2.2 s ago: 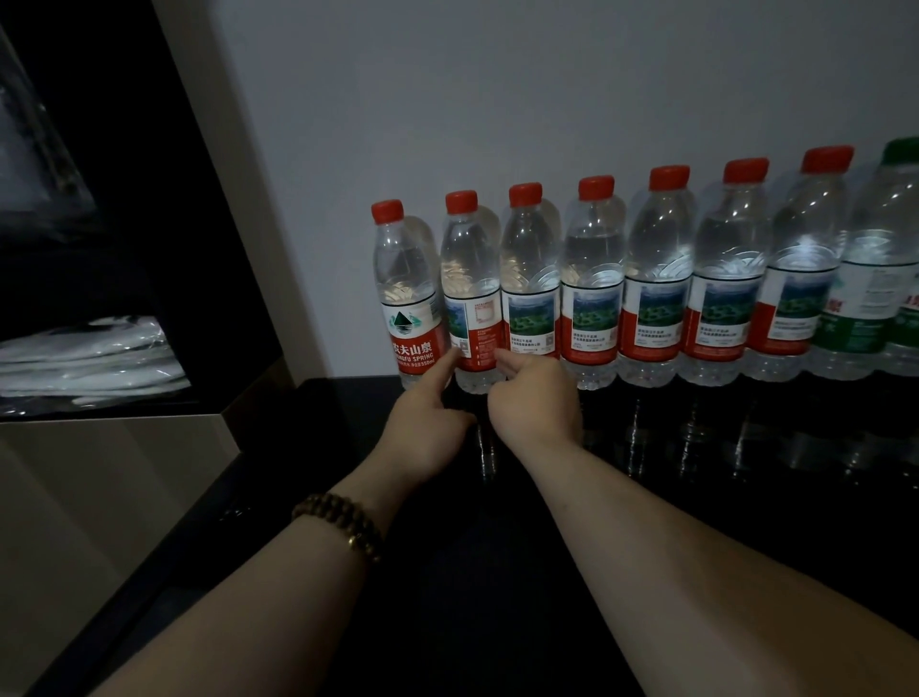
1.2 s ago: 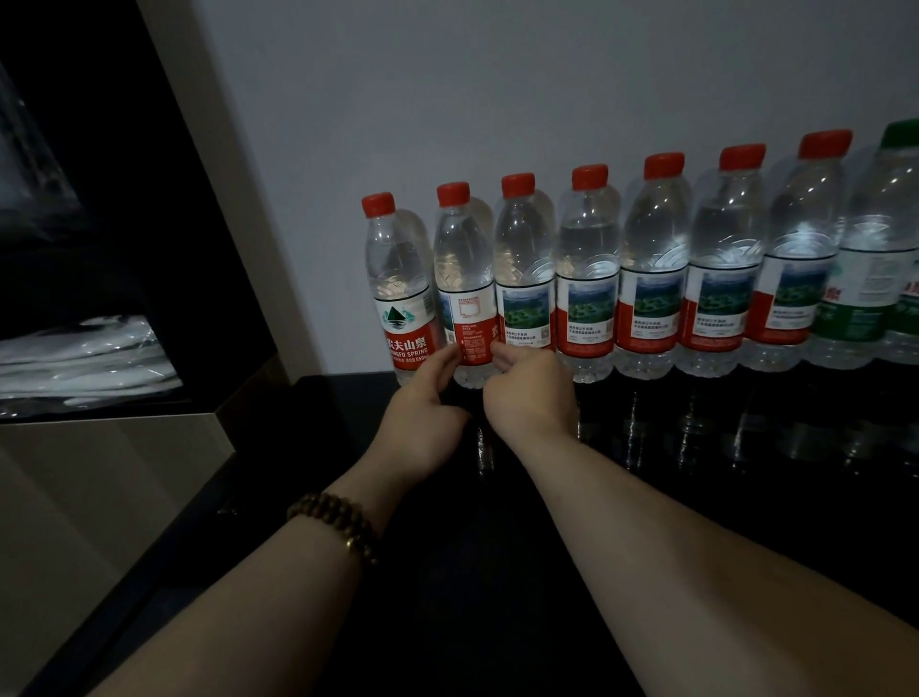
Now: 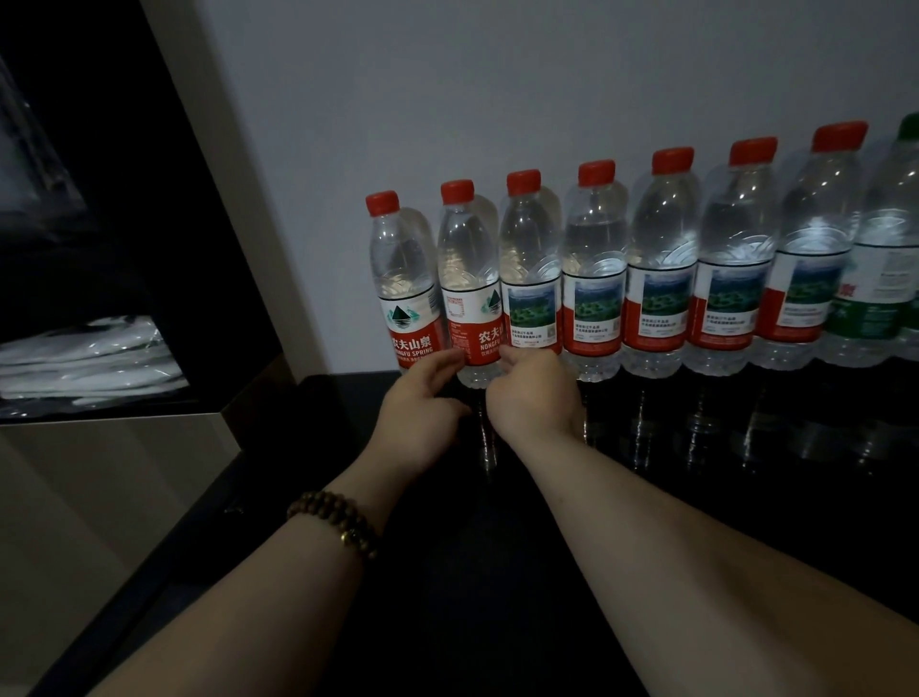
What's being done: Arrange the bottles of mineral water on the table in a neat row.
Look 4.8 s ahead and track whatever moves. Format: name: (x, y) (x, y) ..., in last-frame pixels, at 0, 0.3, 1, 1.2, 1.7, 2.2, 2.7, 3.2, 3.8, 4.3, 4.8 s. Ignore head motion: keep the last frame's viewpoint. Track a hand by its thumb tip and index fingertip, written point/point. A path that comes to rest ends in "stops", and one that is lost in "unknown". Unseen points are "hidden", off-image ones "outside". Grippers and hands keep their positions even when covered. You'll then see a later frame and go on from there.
left hand: (460, 417)/(458, 354) (462, 431)/(459, 358) (468, 419)/(456, 346) (462, 420)/(457, 353) (470, 426)/(458, 350) (434, 388)/(421, 354) (435, 396)/(402, 342) (509, 420)/(515, 390) (529, 389)/(523, 346) (531, 403)/(526, 335) (532, 404)/(526, 335)
right hand: (500, 376)/(499, 342) (505, 374)/(503, 343) (507, 374)/(500, 344) (506, 374)/(501, 340) (502, 377)/(488, 347) (505, 378)/(492, 347) (504, 376)/(493, 345) (579, 387)/(555, 364) (576, 393)/(557, 337) (569, 401)/(547, 340) (568, 405)/(548, 341)

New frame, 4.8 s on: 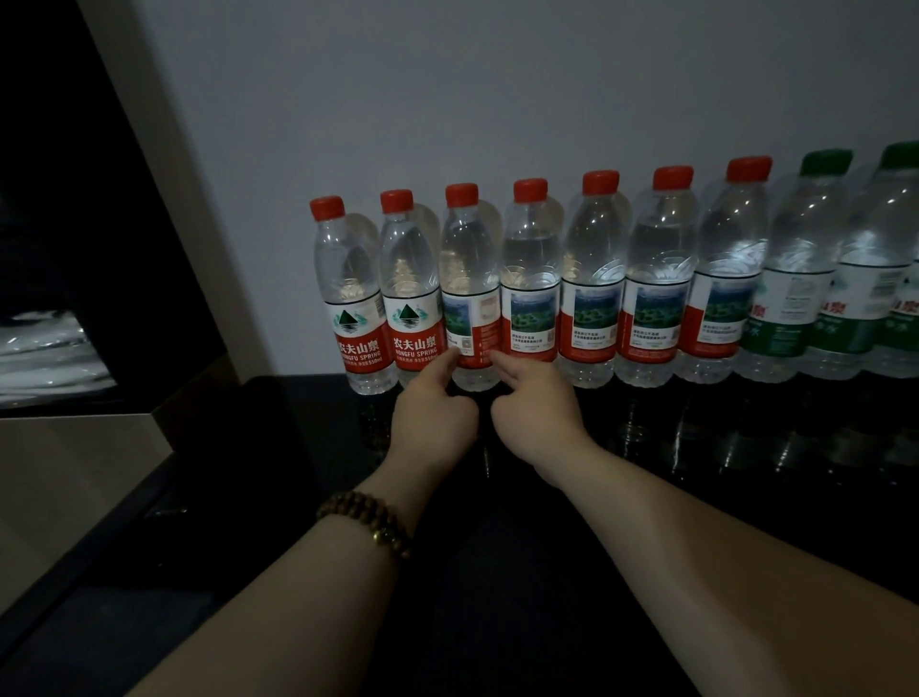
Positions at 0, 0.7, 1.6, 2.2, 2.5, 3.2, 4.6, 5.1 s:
left hand: (466, 410)/(464, 342) (467, 409)/(456, 340) (471, 407)/(458, 342) (466, 405)/(465, 347) (469, 407)/(463, 345) (470, 406)/(464, 347) (527, 412)/(519, 358) (515, 401)/(513, 337)
right hand: (502, 412)/(488, 349) (506, 412)/(491, 351) (504, 409)/(492, 350) (500, 410)/(490, 349) (502, 411)/(488, 352) (502, 411)/(489, 349) (566, 385)/(554, 349) (568, 386)/(548, 348)

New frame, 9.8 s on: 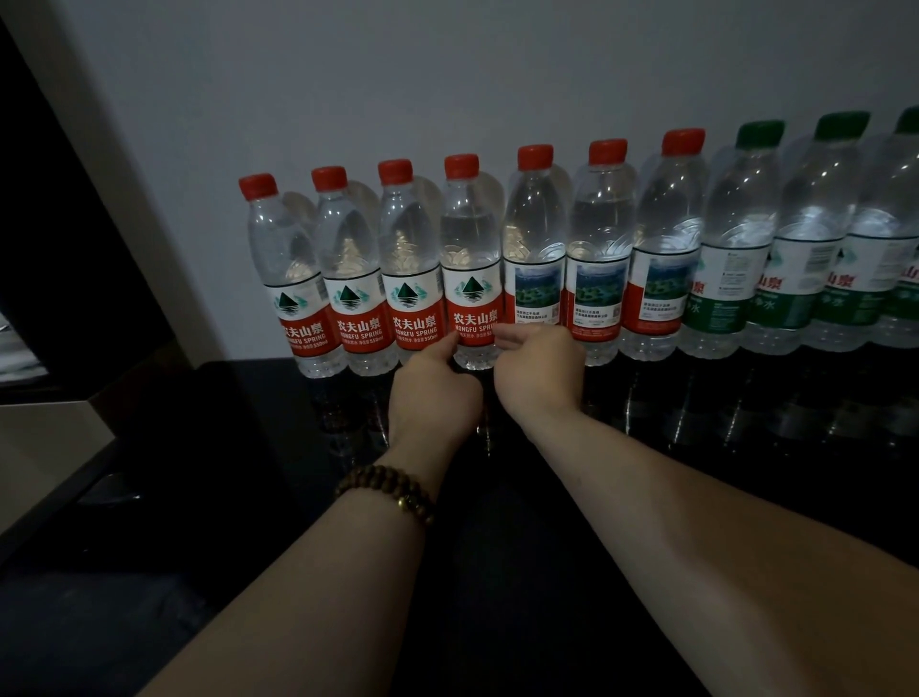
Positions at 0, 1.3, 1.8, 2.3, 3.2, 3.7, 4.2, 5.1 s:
left hand: (458, 385)/(453, 319) (508, 376)/(522, 317) (527, 382)/(538, 313) (518, 371)/(523, 315) (523, 375)/(520, 308) (521, 371)/(523, 310) (521, 376)/(517, 312) (550, 366)/(557, 308)
right hand: (509, 359)/(494, 326) (579, 365)/(559, 316) (582, 377)/(549, 319) (582, 373)/(555, 313) (584, 371)/(552, 315) (584, 370)/(555, 311) (583, 371)/(548, 318) (638, 335)/(606, 306)

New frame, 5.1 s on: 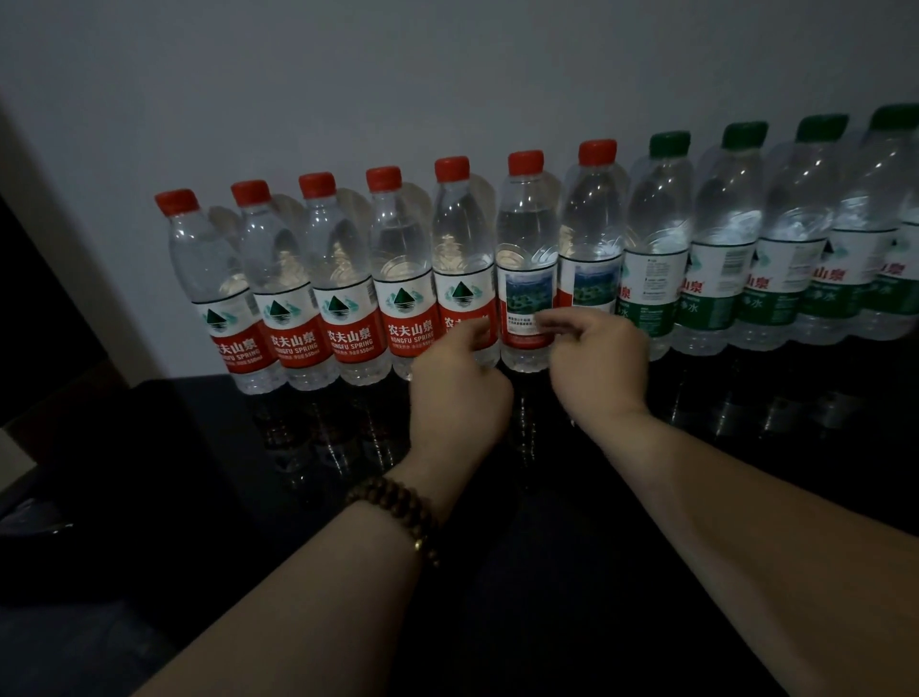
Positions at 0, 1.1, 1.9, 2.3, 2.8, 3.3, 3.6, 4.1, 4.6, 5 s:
left hand: (479, 375)/(486, 317) (509, 391)/(518, 320) (511, 391)/(517, 319) (512, 391)/(516, 318) (511, 391)/(506, 318) (512, 390)/(507, 316) (513, 392)/(507, 315) (511, 393)/(509, 323) (511, 390)/(506, 324) (575, 399)/(587, 348)
right hand: (567, 341)/(537, 313) (571, 354)/(548, 323) (568, 355)/(551, 321) (568, 350)/(552, 324) (571, 353)/(556, 321) (569, 350)/(550, 321) (566, 352)/(551, 321) (566, 349)/(551, 323) (571, 349)/(550, 326) (648, 346)/(622, 319)

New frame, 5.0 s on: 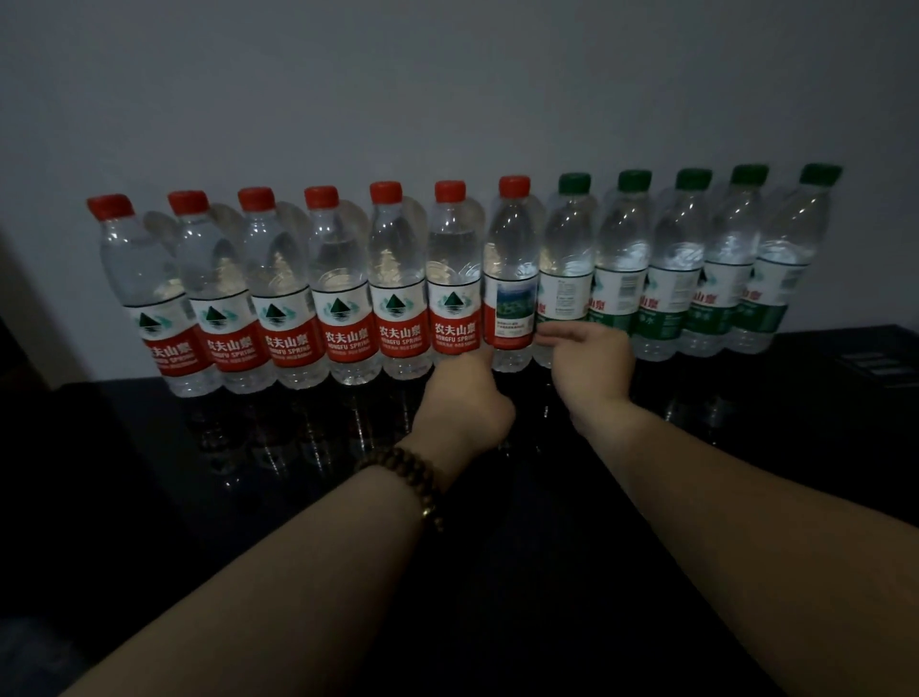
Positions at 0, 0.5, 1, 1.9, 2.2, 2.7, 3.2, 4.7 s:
left hand: (493, 402)/(506, 356) (511, 395)/(512, 333) (506, 392)/(505, 326) (505, 391)/(496, 324) (506, 393)/(503, 326) (504, 392)/(500, 323) (506, 392)/(497, 323) (509, 387)/(517, 328)
right hand: (559, 356)/(536, 332) (557, 378)/(532, 328) (553, 386)/(530, 321) (559, 388)/(525, 329) (557, 389)/(527, 328) (560, 382)/(534, 318) (559, 383)/(525, 322) (600, 356)/(570, 327)

